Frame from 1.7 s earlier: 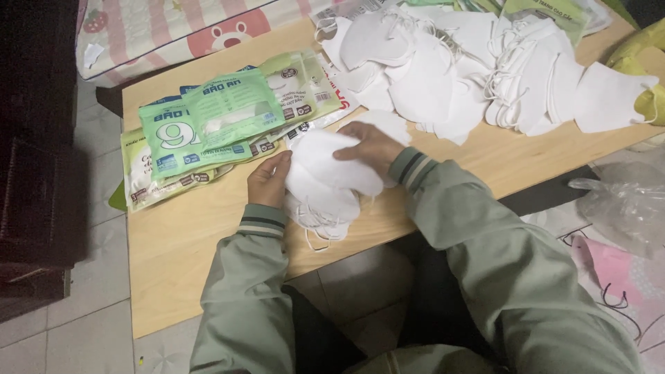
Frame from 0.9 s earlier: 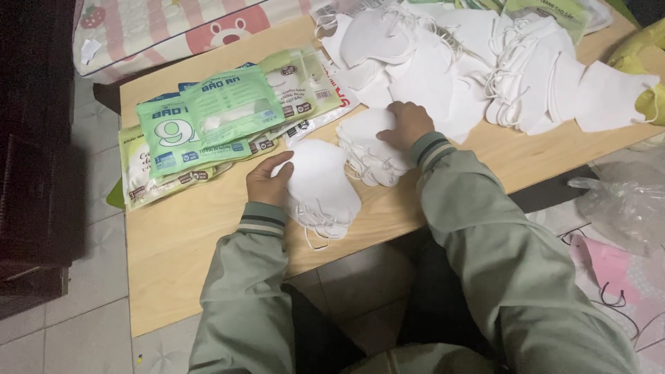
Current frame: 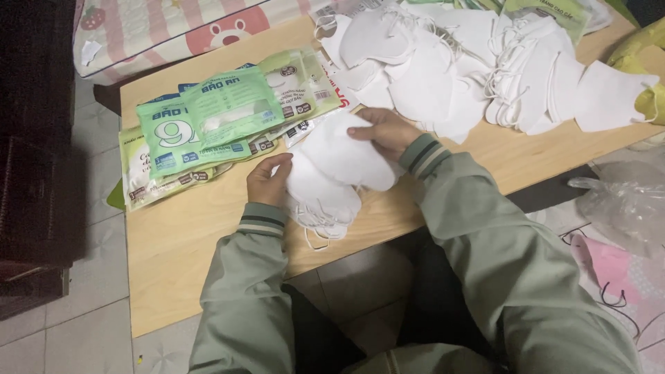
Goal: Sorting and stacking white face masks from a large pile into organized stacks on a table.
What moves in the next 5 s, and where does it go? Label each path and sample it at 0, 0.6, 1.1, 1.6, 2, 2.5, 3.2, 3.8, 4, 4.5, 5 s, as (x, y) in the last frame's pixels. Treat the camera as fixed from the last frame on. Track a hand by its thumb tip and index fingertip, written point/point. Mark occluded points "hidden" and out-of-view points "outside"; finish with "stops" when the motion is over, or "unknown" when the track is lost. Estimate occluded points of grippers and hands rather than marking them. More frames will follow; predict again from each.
white face mask: (346, 152) (321, 180) (318, 185) (319, 188) hidden hidden hidden hidden hidden hidden hidden
white face mask: hidden (379, 130) (370, 138) (354, 138) (320, 170) (317, 171) (317, 173) (313, 176) (313, 175) (312, 173) hidden
white face mask: hidden hidden hidden hidden (376, 133) (376, 133) (370, 137) (350, 134) (329, 155) (343, 125) (319, 167)
left hand: (287, 159)/(287, 153) (295, 165)/(286, 155) (288, 170)/(288, 154) (297, 169)/(287, 164) (289, 158)/(287, 150) (285, 158)/(284, 151) (283, 159)/(284, 153) (285, 160)/(286, 153) (291, 157)/(295, 152) (283, 159)/(285, 152) (288, 156)/(284, 148)
right hand: (341, 130)/(339, 122) (320, 156)/(319, 150) (381, 134)/(390, 109) (358, 126)/(359, 112) (326, 151)/(327, 139) (375, 134)/(388, 105) (388, 114)/(389, 105) (368, 104)/(368, 97) (346, 125)/(347, 119) (365, 101)/(366, 96) (332, 140)/(333, 133)

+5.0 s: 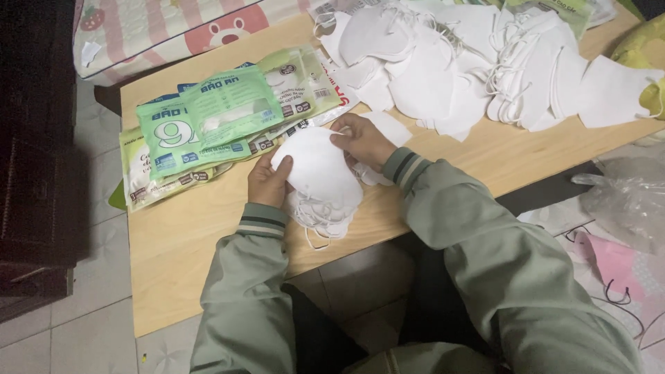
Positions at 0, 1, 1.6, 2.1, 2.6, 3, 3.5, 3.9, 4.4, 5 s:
white face mask: (387, 129) (373, 143) (362, 140) (325, 177) (327, 159) (341, 164) (327, 172) (333, 153) (322, 189) (318, 181)
white face mask: hidden hidden hidden hidden hidden hidden (356, 75) (356, 75) (356, 75) (364, 110)
left hand: (288, 155)/(284, 147) (287, 166)/(285, 150) (284, 163)/(286, 151) (291, 156)/(298, 155) (280, 158)/(290, 161) (292, 164)/(289, 162) (303, 169)/(291, 158) (292, 171)/(291, 158) (293, 173)/(293, 173) (288, 169)/(286, 168)
right hand: (332, 138)/(333, 132) (382, 123)/(383, 111) (362, 117)/(358, 94) (323, 156)/(321, 130) (342, 122)/(339, 110) (351, 129)/(350, 120) (340, 143)/(338, 137) (355, 120)/(354, 113) (345, 137)/(341, 128) (385, 126)/(387, 111)

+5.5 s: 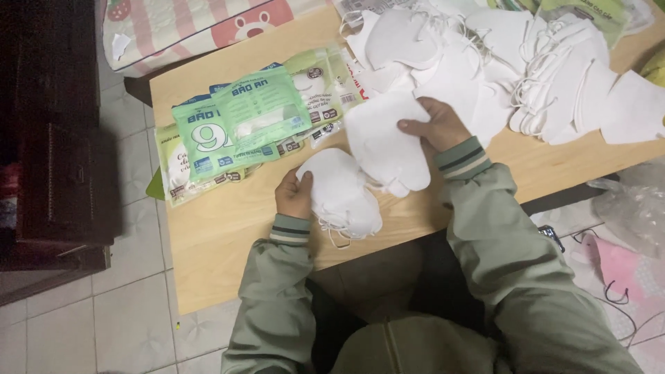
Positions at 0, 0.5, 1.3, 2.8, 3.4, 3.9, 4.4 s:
white face mask: (388, 141) (346, 179) (343, 186) (344, 185) (340, 189) (337, 184) hidden
white face mask: hidden (394, 134) (394, 134) (394, 134) (390, 144) (379, 142) (338, 178)
right hand: (396, 122)/(400, 107) (352, 160)/(356, 146) (344, 166)/(346, 155) (357, 146)/(355, 141) (400, 136)/(413, 117) (388, 126)/(391, 116) (345, 160)/(347, 154)

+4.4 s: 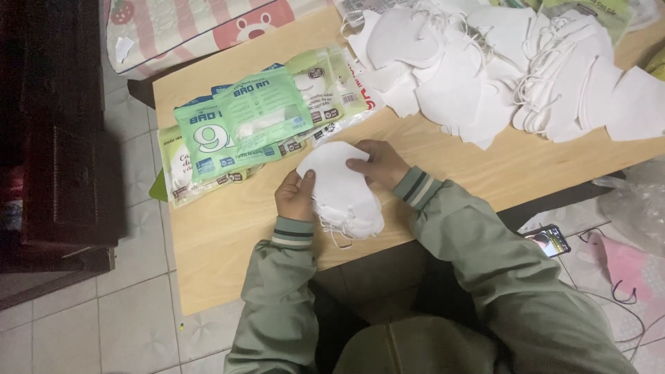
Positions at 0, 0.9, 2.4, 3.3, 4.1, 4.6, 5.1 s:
stack of white face masks: (348, 206) (384, 151) (403, 147) stops
white face mask: (339, 180) (291, 167) (326, 177) hidden hidden hidden hidden
white face mask: hidden hidden (376, 159) (328, 177) (328, 178) hidden hidden
white face mask: hidden hidden hidden (391, 142) (401, 145) (344, 180) (347, 178)
left hand: (306, 179)/(306, 173) (259, 175)/(260, 167) (302, 175)/(305, 170) (295, 173)/(299, 168) (296, 175)/(300, 171) (307, 172)/(310, 168) (304, 177)/(310, 172)
right hand: (346, 162)/(347, 156) (385, 185)/(370, 153) (393, 127)/(391, 115) (383, 141)/(377, 118) (413, 116)/(413, 104) (352, 153)/(355, 143) (353, 148)/(354, 145)

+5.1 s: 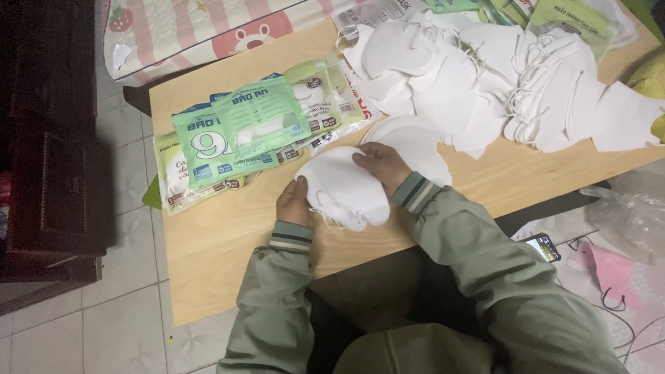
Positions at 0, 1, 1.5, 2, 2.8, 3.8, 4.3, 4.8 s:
white face mask: (412, 143) (400, 150) (393, 154) (344, 190) (331, 192) (336, 199) hidden hidden
white face mask: hidden hidden hidden (411, 143) (411, 143) (392, 147) (275, 209) (278, 227)
left hand: (302, 184)/(308, 179) (308, 182)/(299, 168) (308, 184)/(311, 172) (309, 183)/(315, 176) (287, 185)/(294, 182) (308, 186)/(311, 176) (255, 231)/(247, 237) (249, 222)/(248, 220)
right hand: (352, 156)/(352, 153) (412, 146)/(423, 124) (401, 122)/(403, 115) (353, 161)/(353, 150) (355, 170)/(357, 157) (399, 147)/(410, 127) (275, 163)/(264, 148) (264, 178)/(256, 169)

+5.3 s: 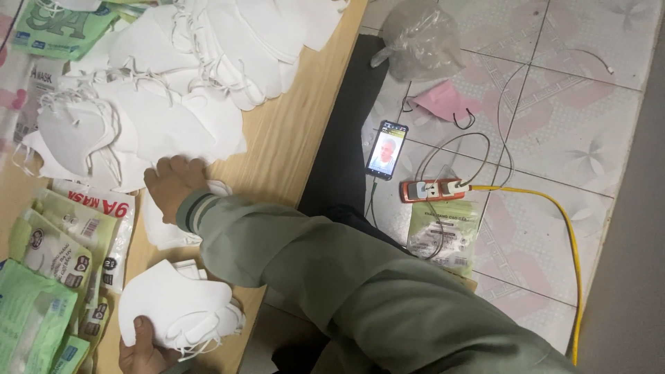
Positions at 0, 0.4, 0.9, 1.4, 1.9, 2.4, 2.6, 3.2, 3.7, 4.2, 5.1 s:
white face mask: (168, 305) (164, 287) hidden hidden hidden hidden hidden hidden hidden hidden hidden
white face mask: (171, 218) (173, 209) (156, 256) (176, 277) (178, 267) (178, 268) (178, 267) (176, 265) hidden hidden hidden
white face mask: hidden hidden (243, 174) (243, 174) (243, 174) (237, 183) (231, 184) (231, 187) (180, 255) (188, 269) (123, 294)
left hand: (141, 317)/(139, 312) (136, 300)/(135, 299) unknown
right hand: (170, 219)/(157, 179) (166, 191)/(150, 183) (126, 211)/(119, 211) (149, 239)/(150, 243) (222, 172)/(215, 143) (217, 171)/(223, 156) (212, 175)/(223, 139) (219, 155)/(205, 155) (146, 210)/(143, 204) (153, 228)/(149, 217) (212, 160)/(202, 147)

